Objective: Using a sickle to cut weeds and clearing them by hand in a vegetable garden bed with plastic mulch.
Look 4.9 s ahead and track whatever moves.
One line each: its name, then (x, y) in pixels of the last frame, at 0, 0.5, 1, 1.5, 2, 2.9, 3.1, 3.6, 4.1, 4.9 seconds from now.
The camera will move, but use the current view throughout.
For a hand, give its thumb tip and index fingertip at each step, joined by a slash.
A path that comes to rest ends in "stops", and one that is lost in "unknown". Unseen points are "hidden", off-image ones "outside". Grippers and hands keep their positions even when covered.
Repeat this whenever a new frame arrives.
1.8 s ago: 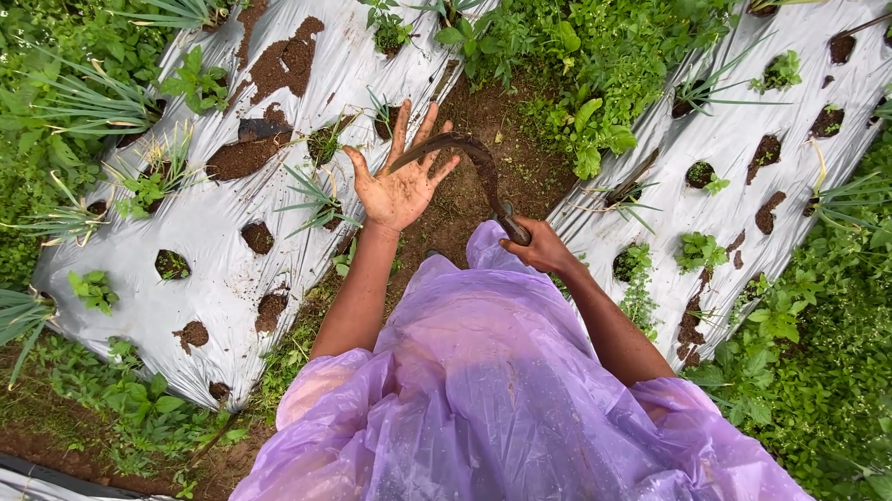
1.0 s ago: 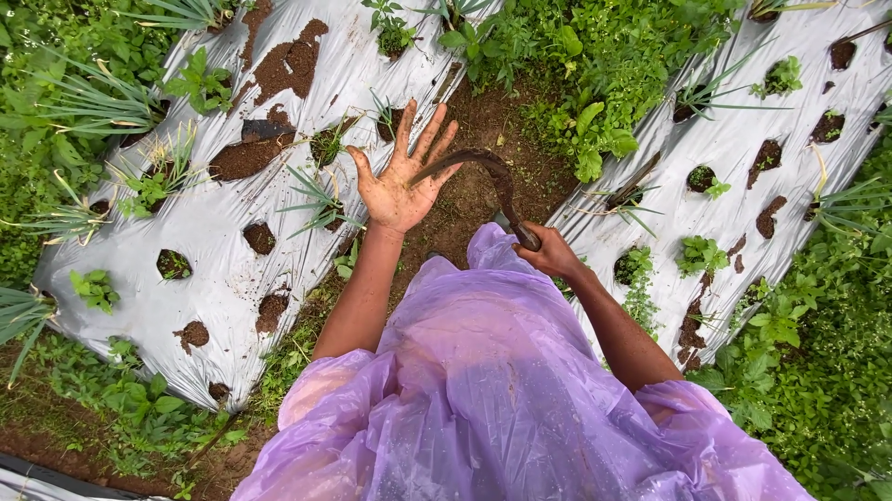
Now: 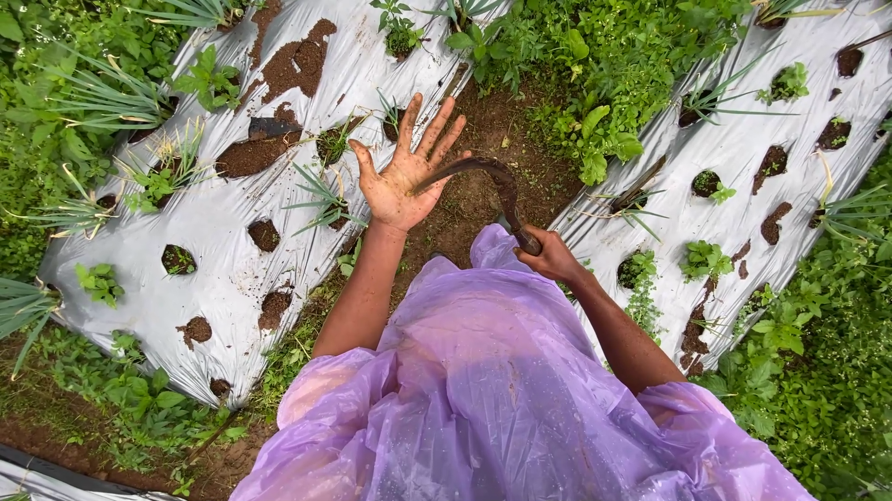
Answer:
curved metal sickle: (503, 181) (504, 184) (503, 188) (515, 176) (513, 181) (487, 198) (494, 205) (506, 186) (481, 200) (480, 205)
left hand: (351, 142)/(418, 97) (347, 144)/(416, 97) (343, 145)/(413, 98) (334, 151)/(390, 102) (317, 154)/(372, 104) (434, 183)/(433, 150) (454, 204)/(434, 155) (422, 176)/(423, 150) (418, 183)/(421, 157) (435, 217)/(446, 197)
right hand: (515, 255)/(516, 248) (517, 256)/(525, 253) (517, 261)/(525, 258) (523, 254)/(526, 252) (524, 260)/(526, 260) (529, 238)/(533, 227) (530, 233)/(535, 223) (538, 225)/(544, 219) (522, 237)/(530, 222) (536, 225)/(544, 218)

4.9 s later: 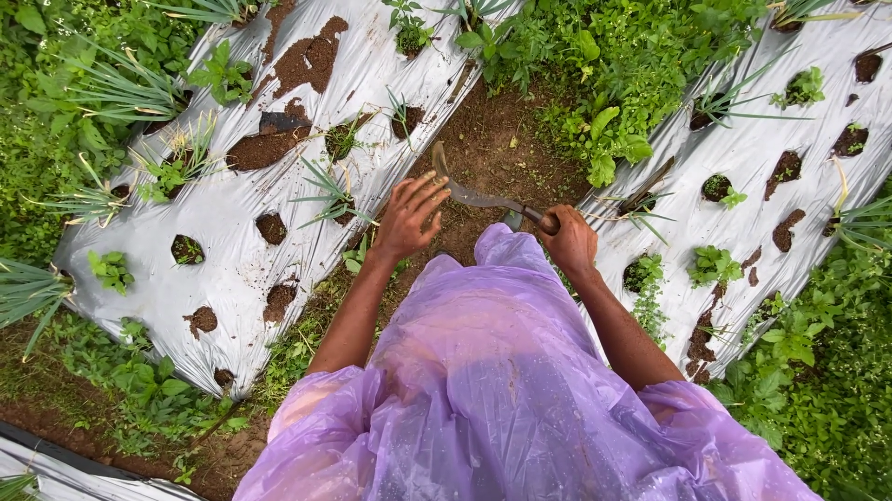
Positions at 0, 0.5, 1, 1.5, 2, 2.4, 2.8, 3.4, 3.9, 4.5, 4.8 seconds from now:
left hand: (439, 211)/(451, 192) (452, 221)/(462, 198) (460, 223)/(472, 202) (460, 222)/(469, 191) (482, 238)/(485, 197) (480, 241)/(477, 199) (472, 236)/(469, 197) (465, 218)/(462, 189) (450, 207)/(453, 184) (403, 182)/(419, 192) (405, 185)/(414, 195)
right hand: (540, 223)/(549, 216) (536, 226)/(546, 216) (531, 225)/(541, 214) (530, 223)/(537, 212) (525, 223)/(532, 215) (525, 222)/(534, 216) (531, 221)/(542, 216) (539, 222)/(549, 218) (538, 222)/(549, 216) (524, 233)/(529, 220) (518, 243)/(523, 230)

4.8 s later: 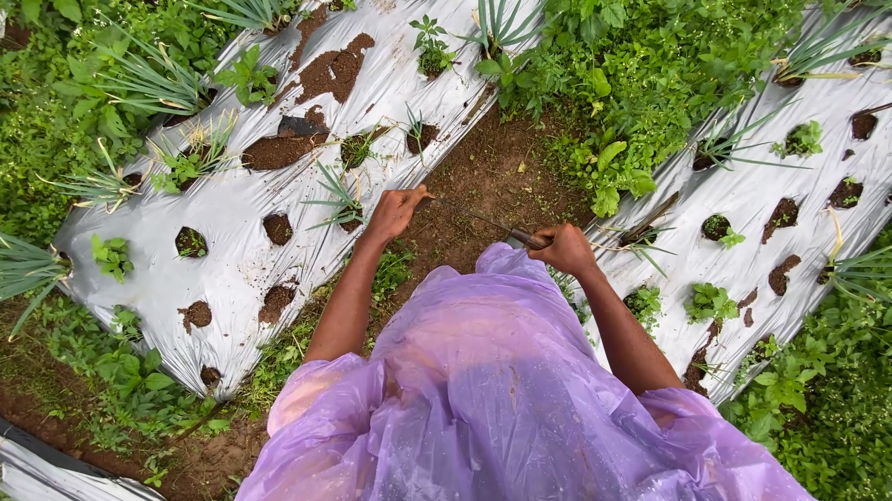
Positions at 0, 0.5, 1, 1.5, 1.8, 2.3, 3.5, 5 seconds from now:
curved metal sickle: (484, 218) (476, 220) (478, 210) (539, 162) (573, 228) (609, 292) (637, 266) (600, 163)
left hand: (421, 190)/(428, 201) (424, 217)/(429, 211) (422, 211)/(420, 201) (381, 244)/(380, 225) (362, 291)/(352, 267) (390, 303)/(381, 301) (466, 169)/(459, 162) (484, 87)/(480, 80)
right hand: (524, 257)/(530, 244) (523, 262)/(528, 253) (527, 259)/(528, 248) (550, 229)/(549, 231) (570, 276)/(576, 288) (582, 346)/(583, 349) (610, 305)/(618, 313) (576, 176)/(572, 197)

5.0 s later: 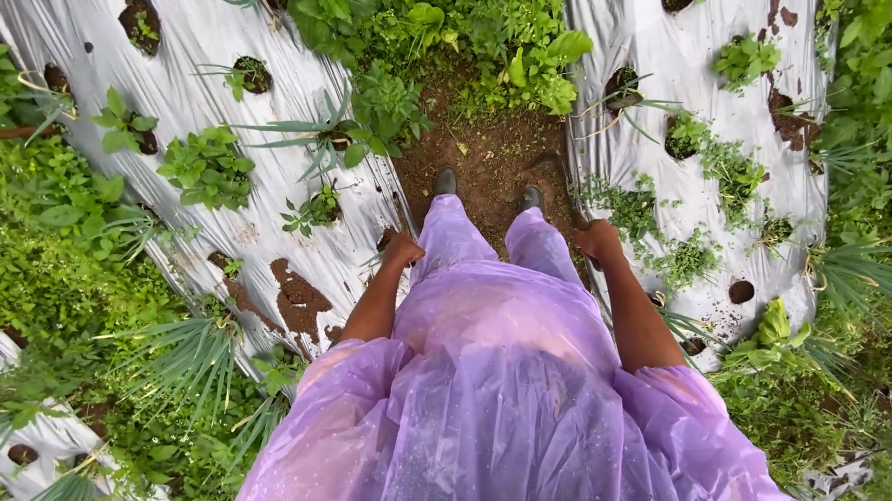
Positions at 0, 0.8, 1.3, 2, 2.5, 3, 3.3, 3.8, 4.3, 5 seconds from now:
curved metal sickle: (567, 184) (554, 188) (599, 206) (599, 210) (565, 176) (534, 145) (530, 139) (535, 122) (531, 118) (510, 142)
left hand: (422, 254)/(405, 238) (427, 253)/(427, 248) (519, 271)/(503, 250) (547, 333)/(550, 323) (520, 299)/(530, 285) (508, 149)/(514, 139) (520, 133)/(530, 122) (518, 92)/(537, 80) (509, 94)/(515, 79) (521, 111)/(520, 111)
right hand: (569, 231)/(583, 238) (544, 227)/(546, 234) (580, 230)/(583, 236) (590, 235)/(588, 236) (545, 198)/(540, 203) (517, 161)/(524, 162) (508, 157)/(512, 156) (501, 143)/(502, 145) stops

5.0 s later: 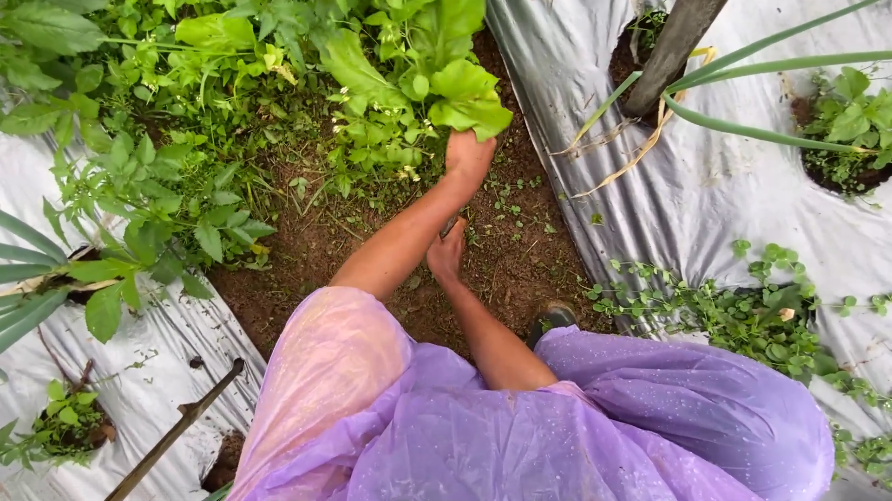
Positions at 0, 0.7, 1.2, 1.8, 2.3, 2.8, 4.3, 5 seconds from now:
curved metal sickle: (454, 218) (488, 178) (514, 177) (497, 181) (485, 187) (483, 199) (457, 194) (484, 197)
left hand: (471, 159)/(469, 159) (442, 160)/(461, 140) (457, 144)/(502, 124) (450, 124)/(461, 117) (440, 125)/(448, 122) (462, 129)/(463, 127) (409, 171)/(421, 174) (432, 159)/(464, 139)
right hand: (442, 223)/(450, 219) (439, 227)/(447, 222) (446, 223)/(457, 224) (442, 228)/(449, 230) (434, 237)/(442, 234) (429, 246)/(435, 247) (419, 248)/(422, 246) (428, 244)/(434, 245)

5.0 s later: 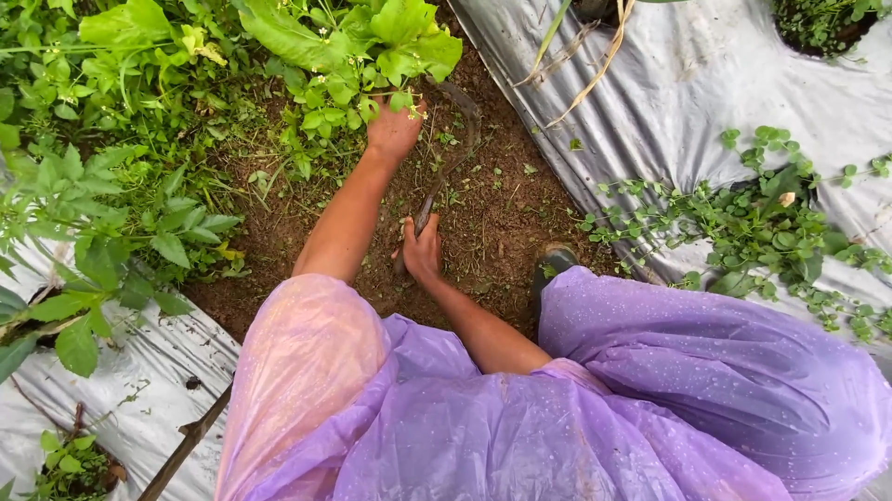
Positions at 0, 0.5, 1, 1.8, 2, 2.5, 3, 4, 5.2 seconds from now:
curved metal sickle: (457, 157) (433, 165) (481, 150) (489, 142) (497, 142) (482, 142) (446, 167) (408, 171) (394, 174)
left hand: (395, 127)/(425, 100) (373, 121)/(390, 98) (397, 129)/(395, 101) (455, 97)/(441, 83) (452, 103)/(440, 98) (426, 99)/(423, 102) (422, 95)/(425, 95) (369, 142)/(375, 101) (355, 166)/(350, 125)
right hand: (409, 217)/(416, 218) (400, 232)/(405, 230) (416, 204)/(424, 202) (428, 197)/(435, 202) (432, 198)/(438, 203) (432, 200)/(436, 198) (413, 224)/(422, 222) (392, 232)/(397, 225) (373, 236)/(380, 232)

